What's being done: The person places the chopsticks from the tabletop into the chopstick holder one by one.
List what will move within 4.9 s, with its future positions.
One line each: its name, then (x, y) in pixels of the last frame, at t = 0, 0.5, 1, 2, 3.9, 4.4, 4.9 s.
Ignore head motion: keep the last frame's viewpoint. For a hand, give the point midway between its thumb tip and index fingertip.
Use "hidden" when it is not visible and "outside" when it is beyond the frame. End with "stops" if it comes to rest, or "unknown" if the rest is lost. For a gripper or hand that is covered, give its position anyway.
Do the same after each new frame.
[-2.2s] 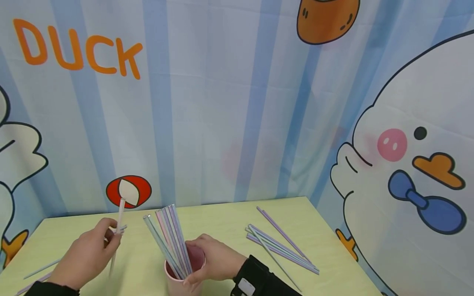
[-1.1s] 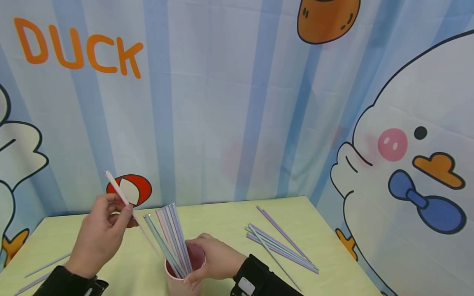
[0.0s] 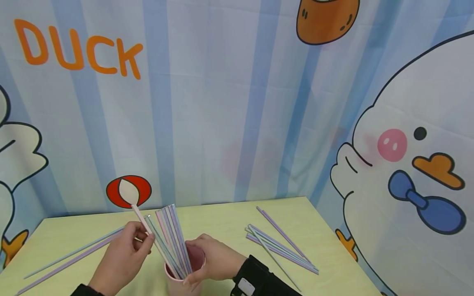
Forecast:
pale pink chopstick: (156, 243) (162, 250) stops
purple chopstick: (72, 263) (72, 263) (72, 263) (74, 262) (83, 273) (97, 275) (106, 257)
left hand: (159, 226) (166, 238) (165, 246) (109, 246) (114, 259) (126, 258) (130, 239)

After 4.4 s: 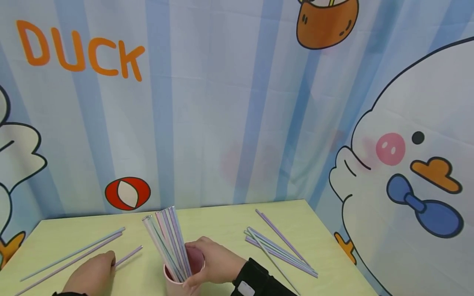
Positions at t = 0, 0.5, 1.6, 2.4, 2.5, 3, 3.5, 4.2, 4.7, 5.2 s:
purple chopstick: (95, 277) (104, 259) (132, 224) (151, 233) (152, 235) (158, 248) (161, 253) stops
left hand: (124, 260) (128, 241) (137, 206) (153, 214) (154, 217) (161, 232) (164, 245) (131, 249) (110, 245) (108, 246)

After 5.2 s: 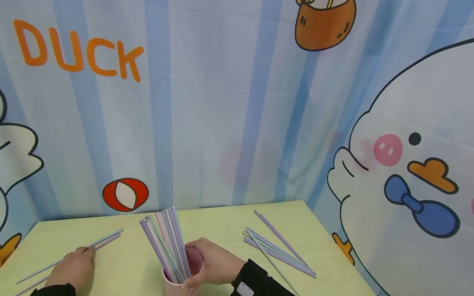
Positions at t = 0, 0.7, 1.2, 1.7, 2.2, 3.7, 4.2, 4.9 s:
purple chopstick: (69, 265) (75, 271) (81, 281) (88, 273) (102, 251) (143, 233) (154, 245) (158, 256)
left hand: (106, 248) (111, 257) (116, 265) (118, 257) (122, 236) (144, 214) (156, 228) (158, 247)

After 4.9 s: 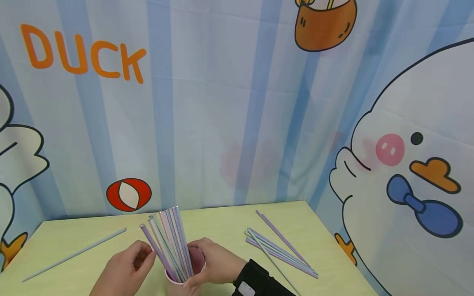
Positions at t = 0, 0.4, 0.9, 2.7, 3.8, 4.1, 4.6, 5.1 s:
light blue chopstick: (75, 256) (75, 256) (75, 256) hidden (104, 261) (112, 253) (114, 233) (128, 224)
left hand: (160, 246) (147, 250) (127, 244) unknown

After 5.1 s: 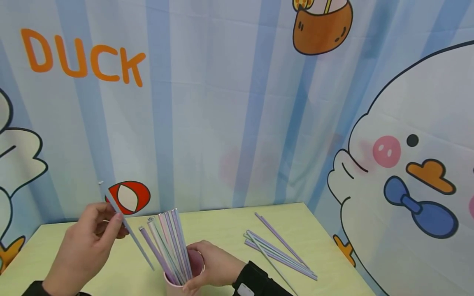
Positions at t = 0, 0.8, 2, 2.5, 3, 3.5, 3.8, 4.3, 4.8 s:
light blue chopstick: (127, 226) (153, 244) (160, 258) hidden hidden hidden hidden hidden hidden
left hand: (130, 208) (153, 224) (178, 261) (187, 257) stops
right hand: (186, 259) (187, 258) (194, 257) (194, 258) (200, 256) (246, 235) (254, 237) stops

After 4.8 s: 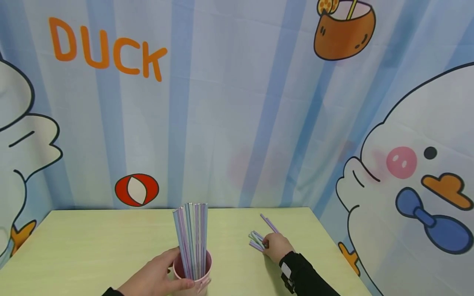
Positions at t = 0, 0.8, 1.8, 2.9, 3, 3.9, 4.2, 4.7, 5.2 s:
pale green chopstick: (275, 263) (256, 227) (221, 209) (207, 242) stops
lavender chopstick: (286, 263) (286, 263) (286, 263) (286, 263) (286, 263) (286, 263) (286, 263) (283, 265) (277, 268)
right hand: (261, 241) (251, 208) (227, 185) (211, 220) (212, 221) (258, 237) (262, 246) (261, 248) (256, 251)

